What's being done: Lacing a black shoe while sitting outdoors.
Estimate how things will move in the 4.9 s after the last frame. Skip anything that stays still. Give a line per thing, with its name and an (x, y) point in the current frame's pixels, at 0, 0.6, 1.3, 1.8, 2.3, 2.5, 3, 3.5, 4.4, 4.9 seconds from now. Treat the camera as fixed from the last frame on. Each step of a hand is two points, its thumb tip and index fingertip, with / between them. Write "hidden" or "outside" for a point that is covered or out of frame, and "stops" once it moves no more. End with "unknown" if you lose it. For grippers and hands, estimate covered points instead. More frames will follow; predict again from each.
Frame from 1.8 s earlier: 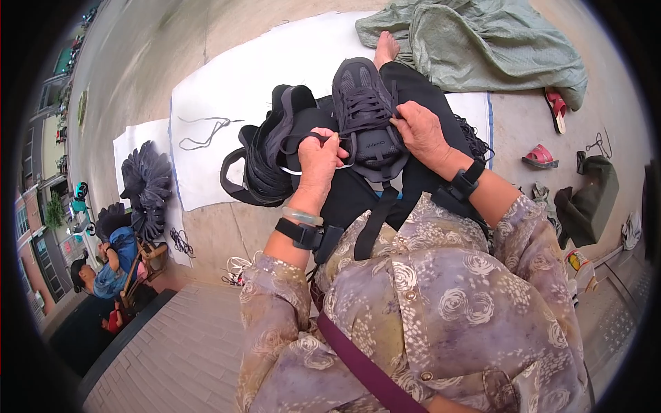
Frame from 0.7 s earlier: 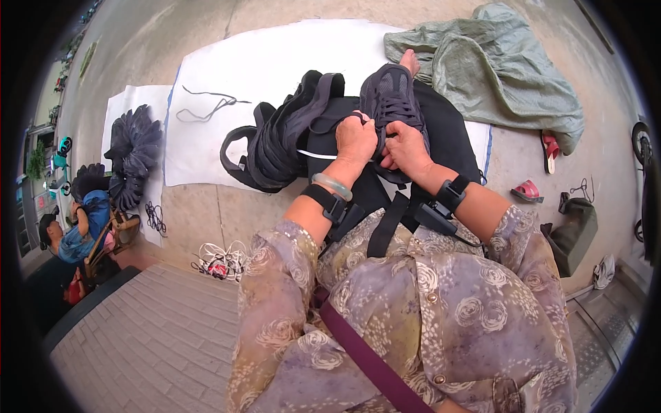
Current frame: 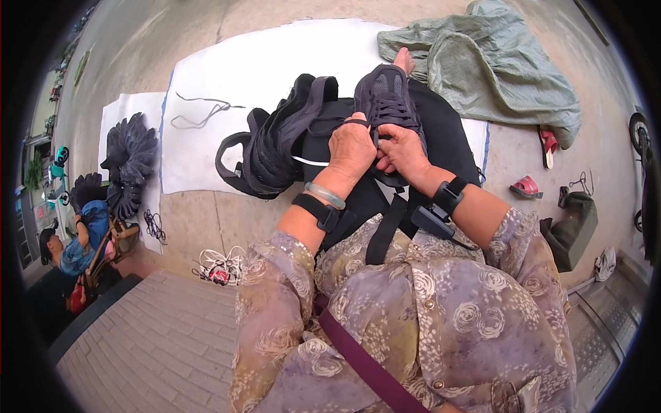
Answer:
dark flat shoelace: (389, 110) (389, 111) (387, 115) (380, 109) (375, 106) (375, 106) (384, 114) (381, 117) (387, 115) (388, 115)
left hand: (367, 129)/(361, 128) (368, 122)/(370, 133) (348, 125)/(342, 123) (392, 135)/(394, 134) (392, 134)/(394, 140) (390, 131)/(390, 137) (363, 143)/(363, 143) (295, 160)/(292, 159) (359, 117)/(353, 119) (357, 151)/(345, 122)
right hand: (380, 144)/(372, 136) (381, 140)/(377, 144) (470, 173)/(468, 166) (397, 151)/(407, 137) (405, 143)/(402, 137) (410, 143)/(407, 140) (415, 144)/(411, 143) (416, 140)/(419, 141) (438, 159)/(438, 158) (461, 157)/(464, 147)

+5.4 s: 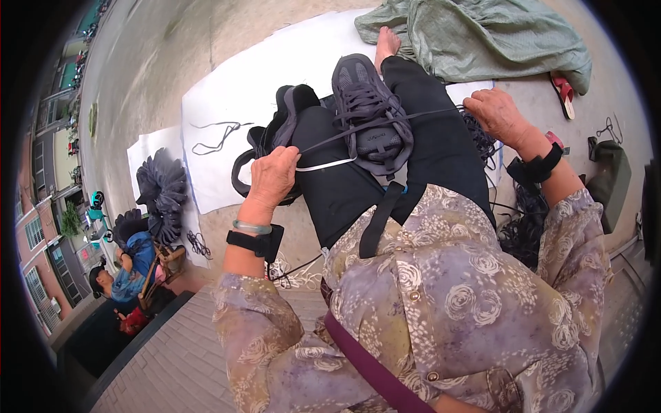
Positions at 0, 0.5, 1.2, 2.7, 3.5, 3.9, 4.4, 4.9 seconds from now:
dark gray shoe upper: (370, 114) (370, 114) (370, 114) (368, 101) (369, 99) (368, 109) (368, 102) (365, 101)
left hand: (296, 157)/(293, 156) (315, 161)/(309, 168) (313, 147)/(317, 160) (347, 123)/(345, 118) (355, 123)/(342, 118) (339, 119)/(342, 120) (385, 130)/(387, 128) (390, 126)/(394, 131)
right hand: (471, 112)/(472, 107) (424, 117)/(433, 133) (397, 113)/(398, 116) (362, 142)/(371, 144) (367, 132)/(364, 136) (396, 141)/(401, 148) (410, 127)/(419, 134) (405, 133)/(413, 135)

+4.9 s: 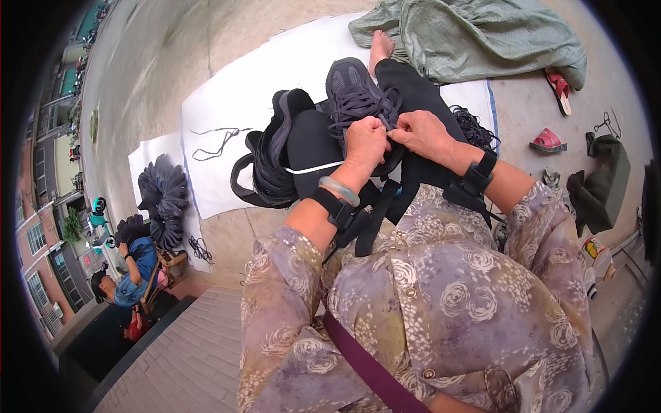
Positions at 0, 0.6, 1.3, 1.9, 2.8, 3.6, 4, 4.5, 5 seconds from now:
dark gray shoe upper: (358, 104) (362, 115) (369, 114) (371, 117) (366, 115) hidden hidden hidden hidden
dark gray shoe upper: hidden hidden (295, 133) (299, 129) (291, 132) (372, 126) (364, 114) (365, 118) (369, 121)
left hand: (383, 128)/(387, 133) (341, 169)/(338, 173) (257, 193)/(253, 197) (293, 161)/(287, 154) (260, 164)/(249, 157) (384, 201)/(372, 189) (403, 170)/(400, 159) (348, 132)/(332, 127) (363, 152)/(345, 132)
right hand: (397, 135)/(406, 137) (389, 124)/(392, 120) (397, 137)/(410, 124) (399, 137)/(413, 125) (401, 123)/(411, 129) (398, 123)/(402, 127) (398, 147)/(407, 117) (399, 137)/(406, 125) (408, 146)/(411, 136)

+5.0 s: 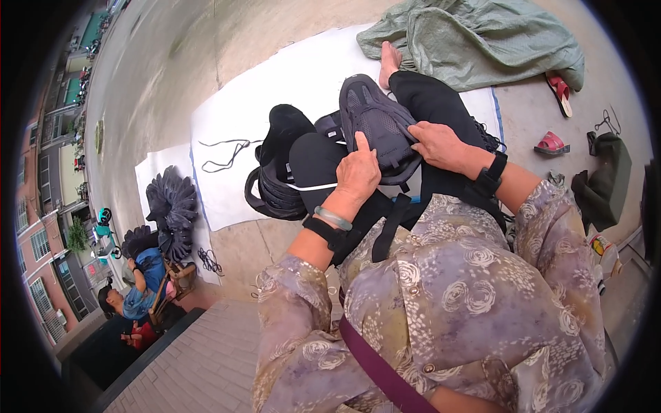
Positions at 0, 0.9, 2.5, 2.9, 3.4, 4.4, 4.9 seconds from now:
dark gray shoe upper: (378, 126) (373, 143) (378, 115) stops
dark flat shoelace: hidden (485, 142) (448, 117) (431, 112) (410, 155) (417, 134) (399, 159)
left hand: (374, 152)/(357, 135) (363, 194)/(350, 157) (396, 160)/(398, 170) (366, 155)/(372, 163) (401, 159)/(400, 160) (384, 170)/(382, 172) (403, 166)/(401, 165)
right hand: (414, 146)/(417, 137) (493, 143)/(489, 142) (506, 100)/(497, 90) (486, 87)/(477, 79) (417, 156)/(419, 153) (437, 98)/(440, 92) (398, 162)/(399, 155)

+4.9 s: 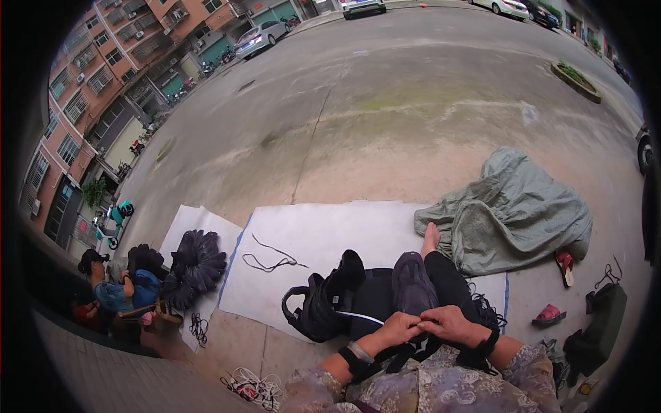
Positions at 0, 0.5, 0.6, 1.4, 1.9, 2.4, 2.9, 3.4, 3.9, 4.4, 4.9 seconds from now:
dark gray shoe upper: (414, 286) (414, 286) (414, 286) (414, 286) (414, 286) (412, 289) (415, 292) (412, 295) stops
dark flat shoelace: (421, 324) (432, 320) (434, 320) (423, 320) (422, 325) (429, 317) (425, 324) (425, 288) (415, 284) stops
left hand: (423, 330)/(420, 329) (417, 332)/(414, 330) (416, 333)/(414, 331) (424, 328)/(422, 326) (422, 329)/(418, 328) (415, 308)/(405, 299) (411, 316)/(405, 304) (407, 292)/(401, 282) (404, 292)/(401, 283) stops
right hand: (421, 326)/(423, 321) (443, 307)/(448, 308) (447, 305)/(452, 305) (422, 325)/(422, 322) (426, 328)/(425, 326) (431, 316)/(431, 315) (428, 328)/(432, 326) (430, 287)/(430, 288) (423, 283)/(423, 284) (420, 288)/(422, 288) (421, 291)/(422, 291)

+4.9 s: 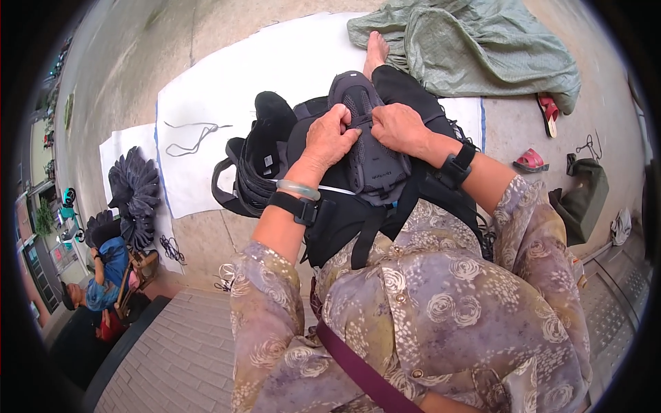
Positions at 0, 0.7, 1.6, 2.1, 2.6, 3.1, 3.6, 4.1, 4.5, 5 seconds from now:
dark flat shoelace: (362, 120) (363, 123) (363, 124) (350, 129) (363, 126) (358, 121) (369, 120) (357, 130) (359, 130) (365, 138)
left hand: (357, 134)/(344, 125) (358, 132)/(352, 122) (353, 130)/(346, 131) (283, 154)/(278, 140) (312, 133)/(312, 135) (171, 142)/(171, 142) (95, 166)/(96, 161) (33, 196)/(35, 190) (52, 193)/(55, 190) (32, 210)/(35, 211)
right hand: (378, 127)/(379, 126) (371, 128)/(377, 121) (381, 120)/(379, 119) (399, 124)/(388, 116) (422, 114)/(422, 110) (529, 86)/(526, 78) (377, 31)/(376, 35) (451, 63)/(443, 69) (466, 69)/(458, 75) (537, 84)/(531, 91)

